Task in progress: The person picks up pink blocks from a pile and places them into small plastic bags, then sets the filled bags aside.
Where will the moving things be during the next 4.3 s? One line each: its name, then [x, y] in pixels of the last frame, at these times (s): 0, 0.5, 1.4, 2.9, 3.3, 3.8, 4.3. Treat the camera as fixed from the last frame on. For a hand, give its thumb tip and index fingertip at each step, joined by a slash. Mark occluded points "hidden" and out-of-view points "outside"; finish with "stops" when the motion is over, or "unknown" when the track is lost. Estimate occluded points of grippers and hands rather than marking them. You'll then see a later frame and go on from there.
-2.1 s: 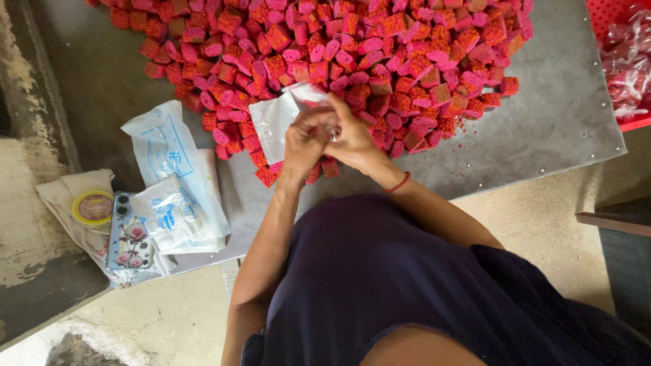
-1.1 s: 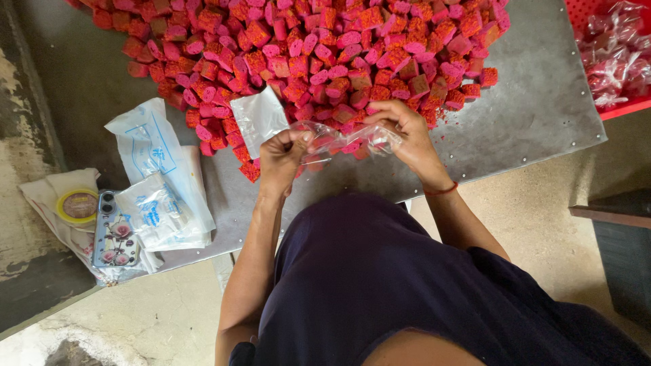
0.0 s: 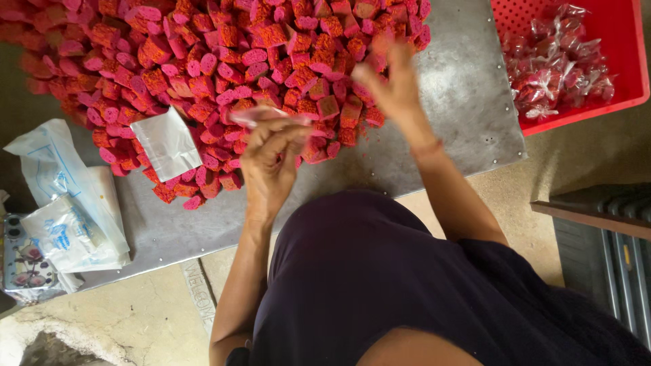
small clear plastic bag: [270, 120] [229, 121] [258, 60] [252, 23] [231, 26] [270, 80] [276, 113]
handful of pink blocks: hidden [386, 43] [337, 67] [266, 4] [244, 7] [300, 78] [312, 103]
left hand: [300, 143]/[303, 132] [267, 124]/[253, 94] [307, 84]/[298, 34] [241, 7]/outside [240, 35]/outside [245, 46]/[243, 51] [287, 78]/[278, 71]
right hand: [359, 72]/[378, 48] [375, 54]/[382, 31] [339, 26]/[318, 44] [277, 24]/[274, 13] [287, 14]/[295, 24] [300, 25]/[297, 24] [290, 54]/[280, 53]

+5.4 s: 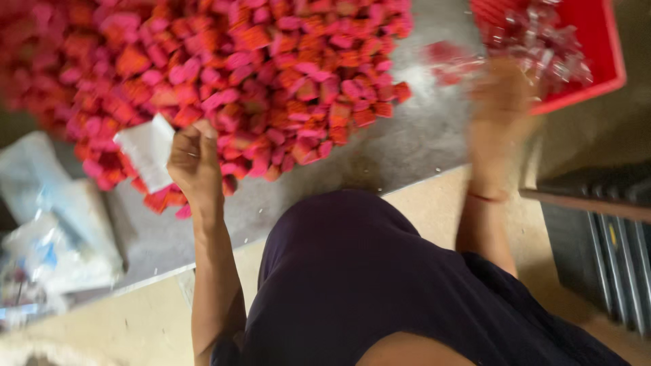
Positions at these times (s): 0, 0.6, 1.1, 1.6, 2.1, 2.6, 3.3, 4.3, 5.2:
small clear plastic bag: [453, 63] hidden hidden outside stops
small clear plastic bag: hidden hidden hidden [160, 182] [165, 173] [242, 80] [266, 130] [206, 127] [180, 69]
left hand: [210, 131]/[208, 125] [136, 196]/[125, 192] [163, 187]/[150, 189] [157, 188]/[142, 191] [118, 166]/[115, 150] [169, 125]/[214, 88] [249, 97]/[230, 88] [189, 130]/[185, 125] [213, 91]/[189, 50]
right hand: [518, 90]/[507, 71] [421, 198]/[418, 183] [407, 188]/[415, 164] [400, 151]/[426, 107] [282, 181]/[283, 107] [259, 67]/[251, 59] [268, 97]/[261, 99] [266, 117]/[259, 68] [294, 81]/[286, 70]

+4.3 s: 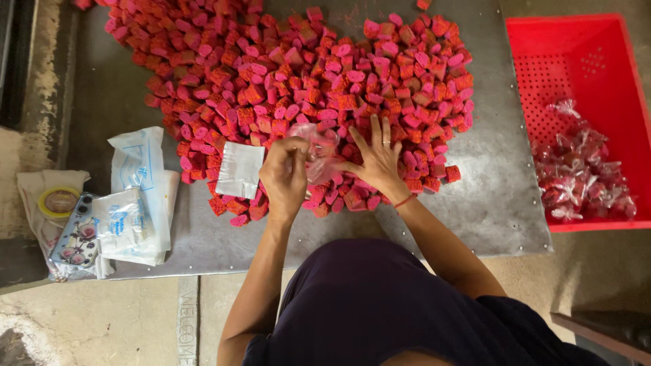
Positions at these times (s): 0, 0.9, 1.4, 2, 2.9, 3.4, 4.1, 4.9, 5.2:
small clear plastic bag: [315, 153] [309, 112] [333, 115] [342, 119] [320, 103] [332, 89] [335, 131] [371, 153] [360, 153]
small clear plastic bag: hidden hidden hidden [328, 169] [279, 156] [282, 163] [285, 173] [345, 213] [282, 130]
handful of pink blocks: hidden [381, 136] [374, 113] [346, 107] [317, 125] [323, 134] [332, 147] [374, 162] [362, 161]
left hand: [302, 150]/[303, 145] [322, 133]/[321, 102] [351, 124]/[351, 96] [345, 117]/[346, 84] [312, 113]/[330, 79] [311, 90]/[315, 80] [319, 120]/[320, 113] [362, 137]/[361, 133] [352, 133]/[348, 125]
right hand: [343, 168]/[354, 132] [375, 149]/[373, 140] [376, 115]/[382, 97] [369, 103]/[357, 75] [325, 106]/[327, 92] [365, 84]/[361, 88] [361, 113]/[359, 120] [364, 118]/[356, 116] [363, 134]/[358, 129]

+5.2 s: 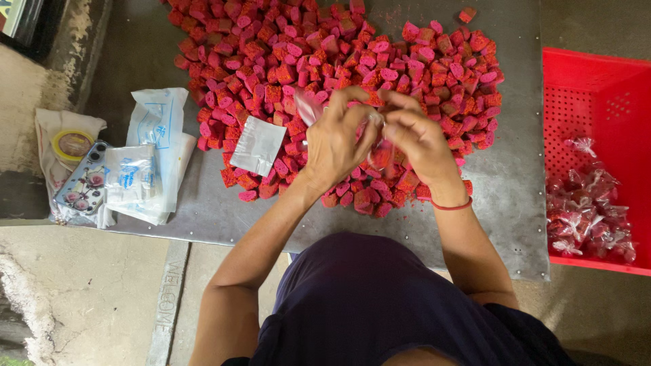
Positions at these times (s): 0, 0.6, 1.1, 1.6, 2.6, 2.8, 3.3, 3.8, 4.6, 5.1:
small clear plastic bag: [379, 147] [403, 160] hidden hidden hidden hidden hidden hidden hidden hidden
small clear plastic bag: [308, 112] [363, 197] [391, 137] [373, 124] [348, 151] [349, 145] [302, 128] [323, 124] [307, 109] [350, 125]
handful of pink blocks: [380, 156] [399, 166] hidden hidden hidden hidden hidden hidden hidden hidden
handful of pink blocks: hidden hidden hidden hidden hidden hidden hidden [380, 119] [405, 124] [389, 129]
left hand: [376, 126]/[374, 117] [375, 136]/[371, 126] [408, 148]/[403, 139] [357, 118]/[351, 121] [351, 141]/[352, 144] [340, 126]/[339, 125] [310, 136]/[319, 113] [321, 136]/[318, 101] [314, 119]/[319, 89] [369, 127]/[369, 96]
right hand: [385, 130]/[381, 124] [435, 150]/[433, 151] [399, 174]/[408, 158] [410, 119]/[413, 121] [371, 137]/[372, 134] [372, 119]/[376, 106] [361, 145]/[377, 113] [362, 140]/[378, 108] [417, 102]/[409, 100] [371, 105]/[365, 98]

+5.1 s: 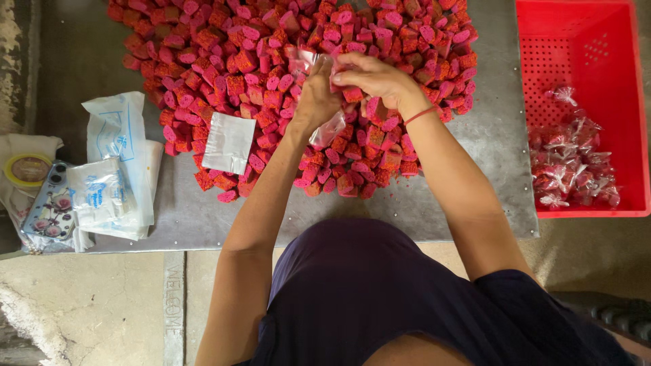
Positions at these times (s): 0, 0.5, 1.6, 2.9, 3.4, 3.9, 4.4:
small clear plastic bag: [320, 97] [329, 108] [303, 113] [275, 117] [310, 95] [296, 30] [337, 105]
small clear plastic bag: hidden hidden hidden [240, 134] [246, 131] [221, 61] [259, 86]
handful of pink blocks: [361, 97] [356, 76] [310, 135] [280, 140] [317, 115] [294, 21] [340, 113]
left hand: [340, 96]/[337, 62] [349, 81]/[339, 51] [296, 83]/[309, 39] [271, 85]/[278, 47] [283, 63]/[279, 54] [281, 44]/[283, 50] [323, 88]/[324, 75]
right hand: [337, 72]/[332, 65] [328, 33]/[332, 37] [340, 80]/[352, 73] [286, 84]/[287, 86] [321, 54]/[327, 64] [318, 65]/[317, 64] [336, 70]/[329, 69]

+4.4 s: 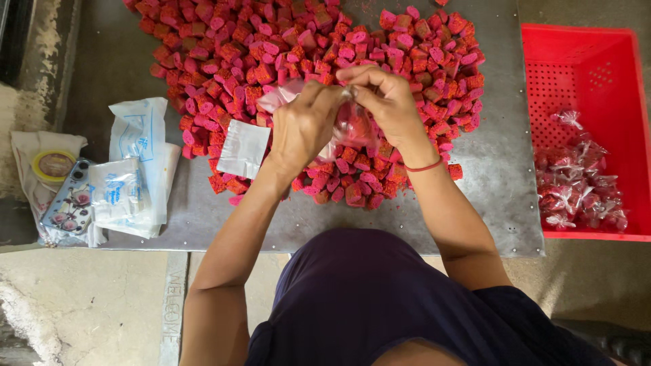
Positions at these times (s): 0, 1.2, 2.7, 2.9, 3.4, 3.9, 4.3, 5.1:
small clear plastic bag: [353, 122] [587, 143] hidden hidden hidden hidden hidden hidden
small clear plastic bag: [283, 102] [357, 169] [302, 146] [303, 141] [330, 114] [333, 119] [318, 135] [332, 128]
handful of pink blocks: [355, 129] [599, 147] hidden hidden hidden hidden hidden hidden
handful of pink blocks: hidden hidden [385, 164] [388, 156] [395, 122] [385, 119] [374, 115] [378, 116]
left hand: [341, 106]/[342, 95] [366, 154]/[369, 125] [314, 154]/[327, 140] [317, 143]/[315, 122] [365, 122]/[366, 95] [360, 130]/[363, 101] [359, 135]/[358, 97] [379, 129]/[370, 88]
right hand: [354, 90]/[347, 89] [537, 155]/[534, 153] [379, 178]/[380, 150] [384, 167]/[386, 147] [411, 123]/[391, 99] [386, 108]/[375, 101] [375, 113]/[369, 98] [375, 117]/[376, 94]

